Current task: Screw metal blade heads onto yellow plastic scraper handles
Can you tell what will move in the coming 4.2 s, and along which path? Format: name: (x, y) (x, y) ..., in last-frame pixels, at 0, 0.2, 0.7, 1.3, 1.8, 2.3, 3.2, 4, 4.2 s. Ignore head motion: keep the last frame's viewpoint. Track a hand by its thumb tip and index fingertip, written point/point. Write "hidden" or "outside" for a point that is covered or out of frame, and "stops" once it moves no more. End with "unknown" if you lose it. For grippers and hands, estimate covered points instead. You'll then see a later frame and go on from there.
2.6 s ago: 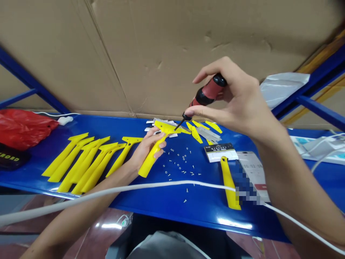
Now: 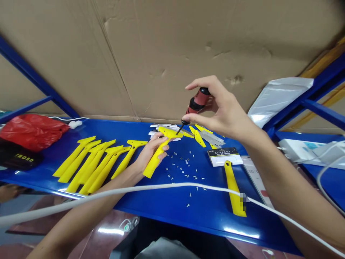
red and black screwdriver: (195, 106) (194, 107) (192, 109) (192, 106) (220, 79) (201, 113) (196, 119) (264, 70) (341, 15)
yellow scraper with blade: (160, 151) (160, 151) (161, 152) (161, 151) (156, 145) (150, 142) (150, 140) (158, 147) (162, 153)
small silver screw: hidden hidden hidden hidden hidden hidden (196, 154) (198, 123) (200, 108)
left hand: (169, 137)/(167, 132) (169, 138)/(167, 132) (169, 139)/(168, 134) (169, 139)/(168, 133) (162, 132)/(160, 124) (155, 134)/(152, 125) (157, 130)/(153, 123) (167, 136)/(167, 131) (173, 142)/(172, 138)
right hand: (185, 121)/(187, 93) (185, 126)/(184, 95) (184, 125)/(185, 99) (185, 124)/(187, 95) (200, 102)/(220, 60) (192, 123)/(193, 99) (189, 129)/(188, 110) unknown

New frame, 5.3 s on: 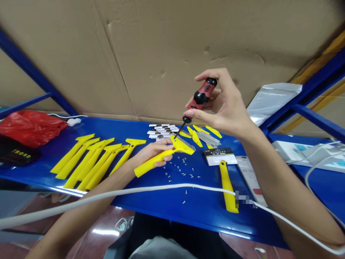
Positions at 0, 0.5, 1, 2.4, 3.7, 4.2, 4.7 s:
red and black screwdriver: (199, 99) (197, 101) (197, 100) (185, 111) (182, 104) (186, 107) (188, 107)
left hand: (174, 147)/(179, 144) (174, 146)/(174, 142) (176, 148)/(174, 143) (174, 142)/(167, 140) (170, 138)/(163, 137) (173, 141)/(166, 139) (175, 141)/(166, 140)
right hand: (187, 117)/(195, 82) (185, 119)/(193, 86) (185, 117)/(193, 83) (179, 126)/(176, 96) (175, 114)/(174, 94) (181, 117)/(175, 96) (179, 118)/(180, 100)

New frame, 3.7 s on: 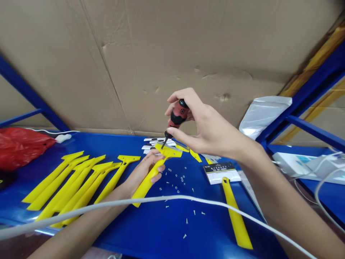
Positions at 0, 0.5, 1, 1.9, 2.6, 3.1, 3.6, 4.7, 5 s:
red and black screwdriver: (176, 119) (181, 123) (182, 122) (184, 127) (179, 128) (182, 128) (184, 126) (184, 131) (188, 128)
left hand: (166, 155)/(158, 153) (169, 158)/(162, 155) (171, 158)/(162, 156) (170, 160)/(164, 157) (168, 158)/(162, 156) (169, 159)/(162, 157) (170, 160)/(163, 158) (171, 162)/(165, 158) (170, 164)/(164, 156)
right hand: (169, 130)/(167, 109) (176, 133)/(168, 112) (173, 135)/(173, 116) (170, 145)/(172, 114) (170, 144)/(165, 113) (171, 143)/(166, 113) (174, 141)/(169, 110) (175, 145)/(175, 129) (175, 140)/(184, 128)

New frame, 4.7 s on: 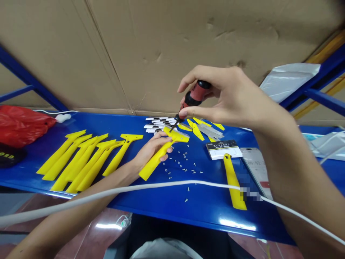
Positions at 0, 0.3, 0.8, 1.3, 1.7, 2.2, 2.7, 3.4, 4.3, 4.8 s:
red and black screwdriver: (191, 100) (196, 97) (196, 97) (302, 43) (221, 90) (209, 96) (212, 92) (220, 102) outside outside
yellow scraper with blade: (161, 153) (160, 151) (160, 150) (153, 140) (149, 142) (170, 133) (171, 129) (179, 139) (248, 69) (246, 62)
black and white cardboard sleeve: hidden hidden hidden hidden hidden hidden hidden hidden (152, 115) (164, 113)
left hand: (175, 139)/(168, 135) (173, 140)/(167, 133) (175, 136)/(167, 131) (158, 129)/(157, 121) (156, 126)/(160, 124) (171, 136)/(180, 135) (171, 132)/(174, 133) (172, 138)/(178, 142) (149, 117)/(145, 115) (152, 120)/(155, 121)
right hand: (181, 116)/(180, 99) (181, 112)/(190, 98) (173, 106)/(196, 98) unknown

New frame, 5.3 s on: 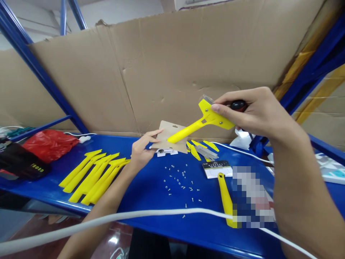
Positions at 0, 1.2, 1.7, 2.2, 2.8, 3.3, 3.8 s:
red and black screwdriver: (238, 108) (201, 124) (199, 130) (194, 132) (211, 121) (216, 122) (213, 137)
yellow scraper with blade: (201, 123) (170, 159) (162, 162) (166, 167) (180, 154) (184, 162) (208, 179)
black and white cardboard sleeve: (170, 138) (180, 141) (170, 142) (173, 145) (192, 135) (196, 139) (208, 155)
left hand: (162, 143)/(159, 144) (174, 141)/(178, 157) (173, 143)/(167, 157) (179, 158)/(169, 170) (185, 156)/(184, 150) (186, 159)/(195, 157) (219, 214)/(213, 181)
right hand: (212, 108)/(211, 113) (180, 128)/(186, 135) (184, 142)/(171, 127) (179, 140)/(182, 142) (190, 125)/(195, 130) (193, 132)/(201, 133) (204, 149)/(206, 149)

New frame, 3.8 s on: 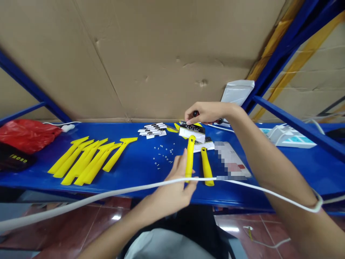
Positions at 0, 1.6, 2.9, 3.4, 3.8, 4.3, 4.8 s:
red and black screwdriver: (196, 114) hidden (231, 118) (206, 117) (191, 126) (194, 112) (175, 120)
yellow scraper with blade: (190, 151) (199, 163) stops
yellow scraper handle: (119, 152) (119, 152) (136, 111) (152, 136) (151, 140) (151, 141) (153, 145)
black and white cardboard sleeve: (192, 132) (196, 145) stops
metal scraper blade: hidden hidden hidden hidden (196, 133) (186, 114) (166, 121)
left hand: (197, 175)/(194, 152) (125, 137)/(124, 137) (137, 108)/(139, 99) (155, 126)/(159, 125) (157, 129)/(159, 129) (157, 130)/(159, 130) (162, 134)/(162, 135)

